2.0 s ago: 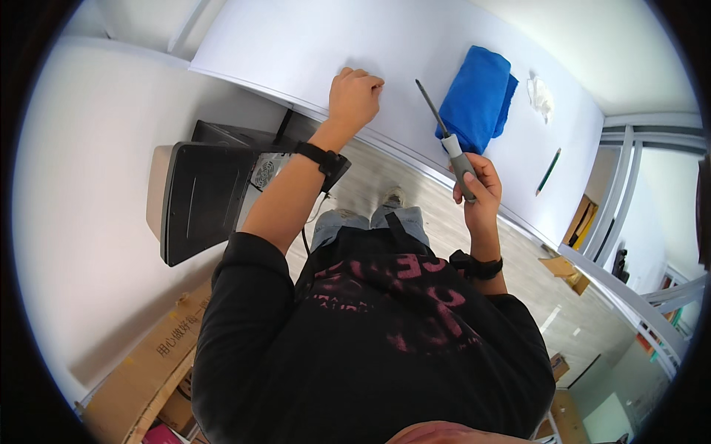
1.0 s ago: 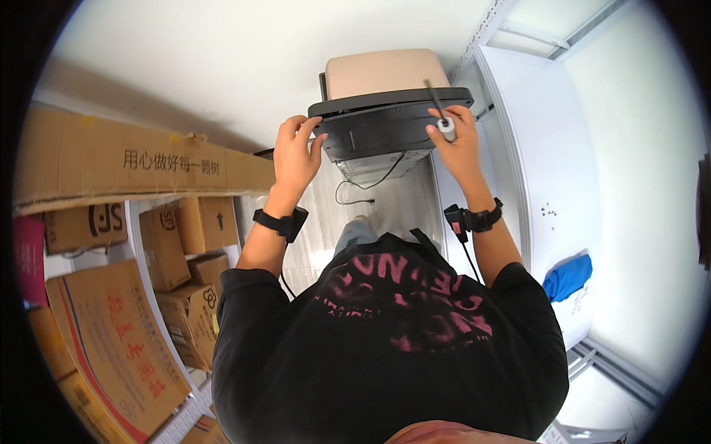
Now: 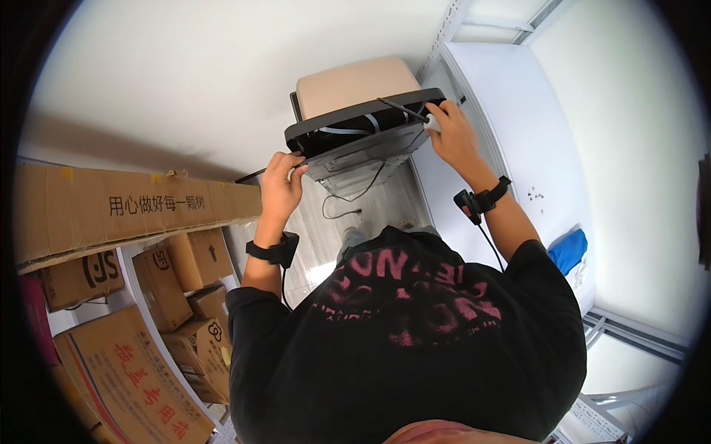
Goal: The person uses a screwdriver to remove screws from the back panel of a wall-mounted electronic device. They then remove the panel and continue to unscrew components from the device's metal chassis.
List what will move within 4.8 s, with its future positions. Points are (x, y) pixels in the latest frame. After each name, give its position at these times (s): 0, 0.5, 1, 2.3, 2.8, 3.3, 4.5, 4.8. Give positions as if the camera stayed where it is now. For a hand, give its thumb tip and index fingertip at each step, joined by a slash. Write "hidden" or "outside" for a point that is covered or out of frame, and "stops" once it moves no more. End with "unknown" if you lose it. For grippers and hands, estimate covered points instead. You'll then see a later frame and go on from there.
gray-handled screwdriver: (427, 120) (449, 128) (503, 139) (571, 160) (564, 153) (572, 156) (419, 185) (418, 180)
black plastic back panel: (364, 151) (374, 158) (392, 164) (511, 113) (507, 113) (511, 111) hidden hidden
left hand: (305, 163)/(301, 159) (309, 179)/(304, 176) (305, 174)/(298, 158) (478, 105)/(477, 109) (481, 114)/(466, 110) (478, 130)/(469, 109) (396, 182)/(399, 178) (403, 161)/(408, 157)
right hand: (430, 128)/(431, 112) (442, 137)/(450, 126) (478, 148)/(487, 139) (558, 166)/(562, 164) (554, 159)/(559, 159) (562, 156)/(564, 158) (416, 206)/(423, 192) (418, 201)/(426, 191)

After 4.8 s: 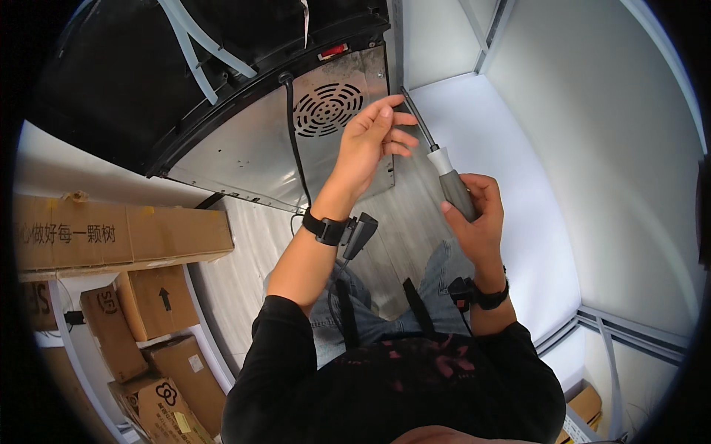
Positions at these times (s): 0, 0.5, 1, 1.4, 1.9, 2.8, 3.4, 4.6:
gray-handled screwdriver: (437, 154) (431, 153) (433, 152) (433, 152) (427, 149) (422, 153) (427, 154) (430, 153)
left hand: (387, 107)/(403, 103) (395, 97)/(407, 90) (398, 93)/(408, 83) (397, 94)/(407, 84) (390, 93)/(407, 89) (414, 133)/(429, 127) (428, 139)/(442, 127) (430, 141)/(450, 129)
right hand: (445, 205)/(462, 177) (447, 206)/(466, 188) (450, 206)/(468, 189) (452, 207)/(469, 189) (437, 206)/(460, 187) (437, 227)/(427, 211) (427, 221)/(441, 210) (438, 216)/(473, 201)

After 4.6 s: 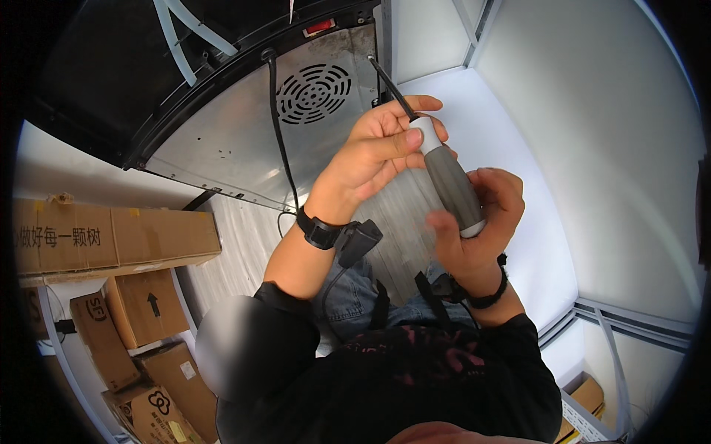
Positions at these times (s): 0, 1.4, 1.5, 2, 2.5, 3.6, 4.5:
gray-handled screwdriver: (423, 133) (425, 136) (427, 135) (427, 138) (421, 136) (504, 190) (511, 217)
small metal screw: (370, 57) (371, 59) (373, 59) (372, 59) (368, 61) hidden (471, 187)
left hand: (423, 120)/(443, 110) (420, 127)/(435, 108) (423, 125)/(439, 104) (425, 130)/(441, 104) (357, 66)/(386, 67) (457, 146)/(459, 150) (464, 190)/(468, 178)
right hand: (433, 202)/(472, 183) (437, 203)/(459, 172) (436, 208)/(472, 169) (433, 209)/(468, 173) (449, 201)/(448, 186) (524, 216)/(531, 206) (523, 238)/(525, 234)

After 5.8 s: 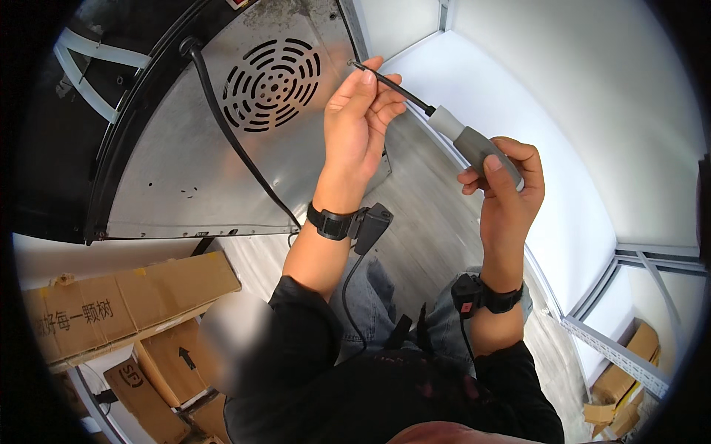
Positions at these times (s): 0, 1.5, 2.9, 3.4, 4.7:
gray-handled screwdriver: (440, 118) (424, 121) (431, 118) (435, 123) (474, 128)
small metal screw: (350, 63) (350, 62) (349, 63) (352, 64) (373, 74)
left hand: (364, 73)/(381, 60) (368, 75)/(383, 70) (419, 120)/(436, 98) (423, 113)/(440, 101) (373, 75)/(392, 70)
right hand: (491, 155)/(498, 144) (454, 178)/(495, 146) (473, 166)/(506, 134) (463, 175)/(509, 134) (515, 177)/(529, 166)

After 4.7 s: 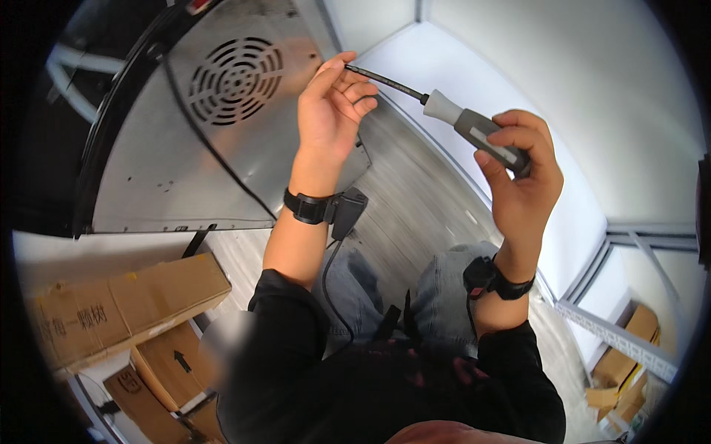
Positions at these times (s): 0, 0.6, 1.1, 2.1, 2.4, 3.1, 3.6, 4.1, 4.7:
gray-handled screwdriver: (438, 105) (516, 167) (522, 207) (434, 107) (419, 133) (397, 135) stops
left hand: (338, 64)/(357, 58) (465, 133)/(465, 133) (468, 146)/(467, 143) (376, 87)/(396, 81) (354, 94)/(374, 87) (337, 92)/(356, 86) (337, 91)/(356, 84) (338, 91)/(357, 83) (355, 92)/(367, 92)
right hand: (485, 153)/(497, 139) (535, 184)/(536, 178) (535, 226)/(537, 223) (481, 128)/(477, 121) (458, 161)/(455, 152) (436, 158)/(431, 153) (443, 151)/(433, 150) (426, 166)/(434, 150) (420, 167)/(436, 143)

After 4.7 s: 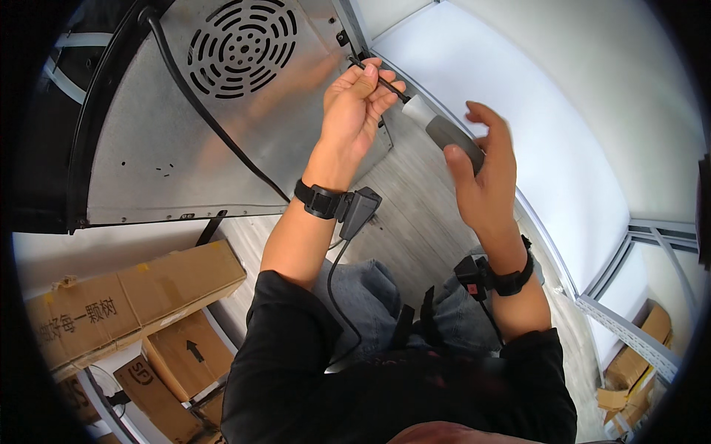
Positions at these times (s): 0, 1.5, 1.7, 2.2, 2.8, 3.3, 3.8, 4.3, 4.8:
gray-handled screwdriver: (416, 108) (419, 108) (418, 112) (422, 117) (466, 125) (557, 119) (554, 115) (502, 92) (486, 130)
small metal screw: (350, 58) (353, 59) (352, 58) (351, 60) (404, 65) hidden hidden hidden hidden
left hand: (367, 64)/(382, 63) (374, 67)/(385, 73) (373, 69)/(384, 70) (352, 67)/(377, 63) (399, 64)/(413, 64) (485, 123)/(484, 124) (492, 129)/(492, 124) (470, 142)/(473, 136) (374, 148)/(399, 126)
right hand: (444, 145)/(461, 117) (445, 147)/(458, 115) (440, 151)/(455, 116) (442, 154)/(450, 127) (483, 160)/(489, 137) (558, 146)/(563, 137) (556, 141)/(562, 132) (514, 126)/(521, 107) (501, 194)/(508, 147)

